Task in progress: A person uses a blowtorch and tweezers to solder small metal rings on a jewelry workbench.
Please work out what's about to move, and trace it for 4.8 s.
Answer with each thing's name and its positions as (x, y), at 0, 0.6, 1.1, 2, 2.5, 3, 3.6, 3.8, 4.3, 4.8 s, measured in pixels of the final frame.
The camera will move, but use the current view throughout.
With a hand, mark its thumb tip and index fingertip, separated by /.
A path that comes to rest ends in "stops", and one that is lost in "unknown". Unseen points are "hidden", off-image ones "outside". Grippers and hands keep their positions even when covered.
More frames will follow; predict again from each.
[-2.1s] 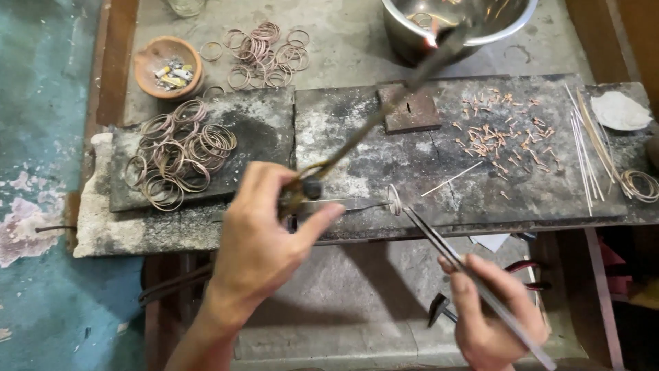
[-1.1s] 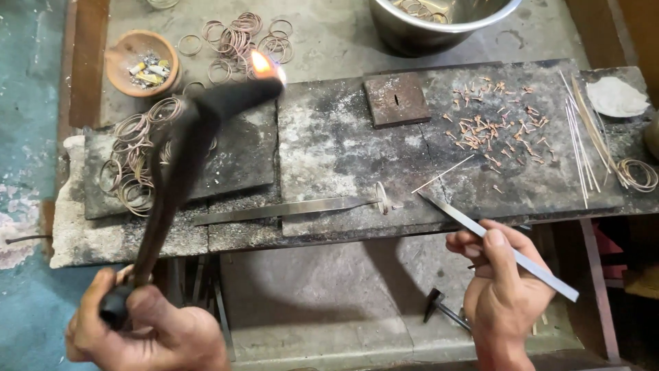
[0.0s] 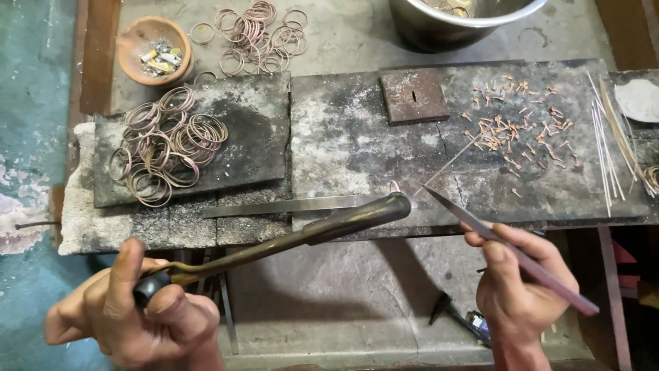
blowtorch: (280, 244) (283, 247) (280, 248) (282, 248) (282, 247) (252, 225) (252, 224) (251, 223) (248, 223) (244, 224)
long steel tweezers: (510, 249) (495, 245) (497, 248) (497, 249) (496, 249) (512, 257) (515, 274) (506, 272) (505, 269) (501, 273)
thin solder wire: (450, 163) (442, 168) (442, 167) (441, 172) (440, 172) (453, 166) (420, 171) stops
left hand: (159, 299)/(136, 245) (154, 304)/(134, 243) (159, 294)/(134, 242) (162, 292)/(142, 240) (162, 294)/(140, 241) (151, 287)/(118, 238) (147, 284)/(118, 236) (146, 285)/(115, 238) (144, 284)/(114, 238) (132, 288)/(108, 239)
right hand: (490, 240)/(504, 227) (480, 248)/(491, 234) (480, 251)/(491, 235) (480, 251)/(491, 237) (478, 252)/(490, 238) (497, 247)/(505, 243) (486, 269)/(494, 253) (476, 270)/(484, 250) (474, 258)/(481, 248) (472, 262)/(479, 249)

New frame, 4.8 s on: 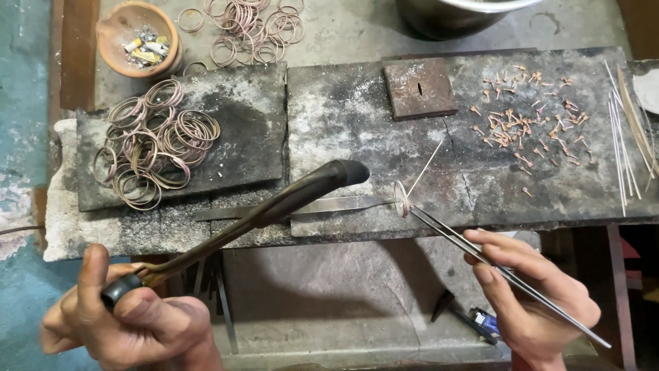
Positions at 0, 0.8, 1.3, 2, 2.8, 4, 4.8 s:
blowtorch: (240, 229) (240, 230) (240, 232) (242, 232) (286, 250) (285, 257) (283, 260)
long steel tweezers: (510, 276) (511, 261) (500, 252) (500, 252) (517, 256) (510, 260) (510, 260)
left hand: (119, 303)/(92, 248) (125, 300)/(98, 249) (128, 303)/(99, 249) (132, 299)/(103, 247) (165, 305)/(145, 252) (155, 308)/(132, 251) (155, 308)/(131, 256)
right hand: (479, 264)/(486, 251) (492, 248)/(496, 236) (489, 243)/(485, 232) (486, 243)/(484, 230) (502, 251)/(511, 241) (497, 259)/(504, 248) (496, 259)/(504, 250)

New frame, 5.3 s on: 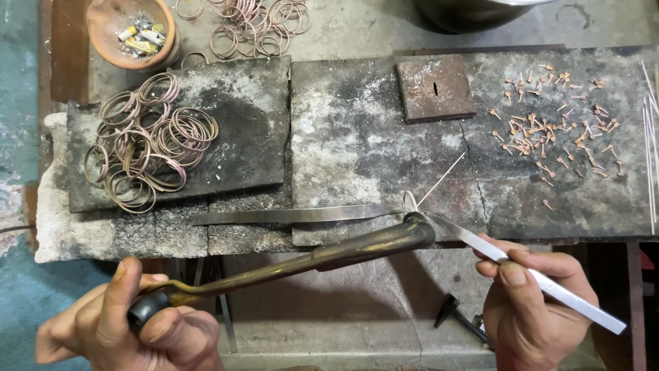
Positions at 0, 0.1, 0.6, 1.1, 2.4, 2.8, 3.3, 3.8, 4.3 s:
blowtorch: (286, 268) (287, 268) (287, 267) (287, 269) (286, 274) (286, 276) (287, 274) (287, 275) (245, 262)
left hand: (149, 319)/(126, 261) (150, 320)/(126, 262) (148, 318)/(127, 261) (151, 319)/(130, 262) (146, 325)/(125, 268) (149, 325)/(122, 268) (147, 325)/(124, 268) (150, 326)/(123, 268) (132, 347)/(115, 310)

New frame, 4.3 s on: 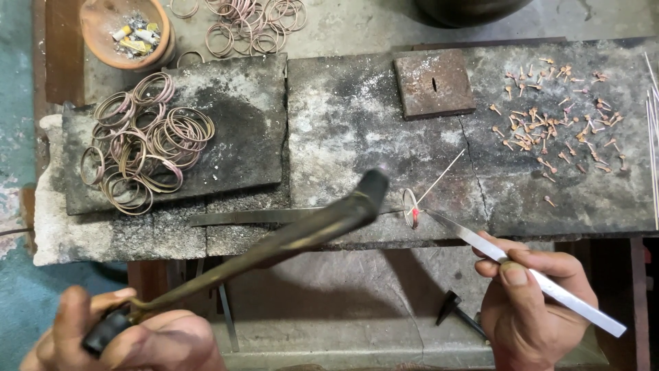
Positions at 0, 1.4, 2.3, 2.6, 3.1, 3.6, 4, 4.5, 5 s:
blowtorch: (242, 263) (233, 235) (229, 221) (227, 219) (201, 208) (69, 186) (9, 198) (23, 189) (38, 178)
long steel tweezers: (525, 272) (510, 257) (515, 253) (528, 260) outside (558, 107) (291, 92) (271, 97) (393, 117)
stacked copper ring: (411, 208) (410, 208) (440, 213) (445, 212) outside hidden hidden hidden hidden
copper ring: hidden hidden hidden hidden hidden hidden hidden (156, 138) (269, 147)
left hand: (128, 350)/(110, 314) (109, 324)/(81, 265) (114, 311)/(89, 255) (117, 307)/(93, 250) (101, 302)/(86, 254) (46, 300)/(24, 280) (3, 312)/outside (9, 308)/outside (19, 296)/outside
right hand: (511, 268)/(520, 258) (493, 250)/(496, 234) (511, 251)/(504, 240) (513, 255)/(514, 242) outside (495, 96)/(507, 79) (260, 106)/(265, 90) (245, 115)/(248, 97) (361, 144)/(360, 119)

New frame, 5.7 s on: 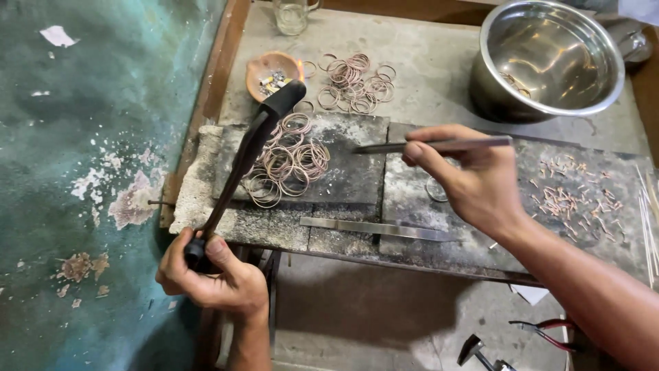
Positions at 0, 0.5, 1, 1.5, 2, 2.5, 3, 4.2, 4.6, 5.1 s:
long steel tweezers: (432, 145) (389, 134) (369, 145) (364, 141) (371, 142) (501, 192) (425, 156) (509, 151) (537, 160) (379, 154)
copper ring: hidden (312, 159) (309, 156) (311, 156) (313, 156) (429, 176) hidden hidden hidden hidden
bunch of copper rings: (312, 158) (312, 158) (312, 158) (312, 158) (312, 158) (312, 158) (312, 158) (419, 178) (439, 173) hidden
right hand: (407, 150)/(408, 138) (370, 141)/(368, 133) (347, 158)/(344, 145) (342, 154)/(341, 144) (349, 155)/(347, 141) (472, 210)/(472, 192) (406, 164)/(404, 148) (480, 171)/(476, 155) (504, 164)/(508, 156) (361, 161)/(362, 149)

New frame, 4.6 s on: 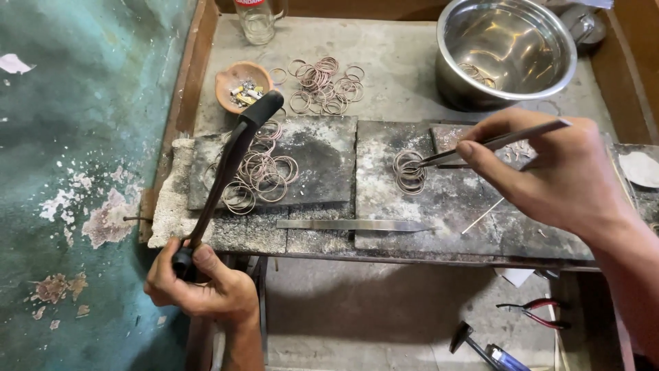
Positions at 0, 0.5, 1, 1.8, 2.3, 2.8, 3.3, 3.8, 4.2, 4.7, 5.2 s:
blowtorch: (220, 180) (212, 180) (210, 181) (208, 180) (215, 180) (223, 178) (220, 179) (221, 179) (229, 178) (207, 180) (178, 185)
long steel tweezers: (492, 143) (343, 151) (321, 153) (311, 162) (428, 144) (423, 169) (344, 188) (362, 180) (524, 151) (460, 167) (315, 107)
thin copper ring: hidden hidden hidden (283, 169) (330, 161) stops
small bunch of copper rings: hidden (280, 170) (278, 170) (284, 168) (373, 160) (386, 159) (386, 159) (386, 159) (386, 159) (386, 159) hidden
small bunch of copper rings: (271, 187) (271, 187) (271, 187) (271, 187) (271, 187) (271, 187) (276, 197) (301, 185) (433, 145) hidden hidden
left hand: (196, 252)/(173, 241) (186, 254)/(164, 245) (184, 256)/(162, 247) (183, 255)/(161, 248) (190, 255)/(169, 244) (196, 252)/(175, 241) (193, 253)/(170, 241) (194, 254)/(170, 243) (202, 249)/(179, 236) (189, 246)/(172, 235) (171, 253)/(154, 249)
right hand: (463, 150)/(466, 142) (326, 159)/(326, 148) (301, 162)/(304, 154) (290, 171)/(298, 161) (406, 156)/(404, 136) (397, 179)/(396, 164) (331, 194)/(329, 182) (350, 189)/(342, 174) (502, 145)/(511, 132) (438, 175)/(437, 156) (305, 111)/(303, 109)

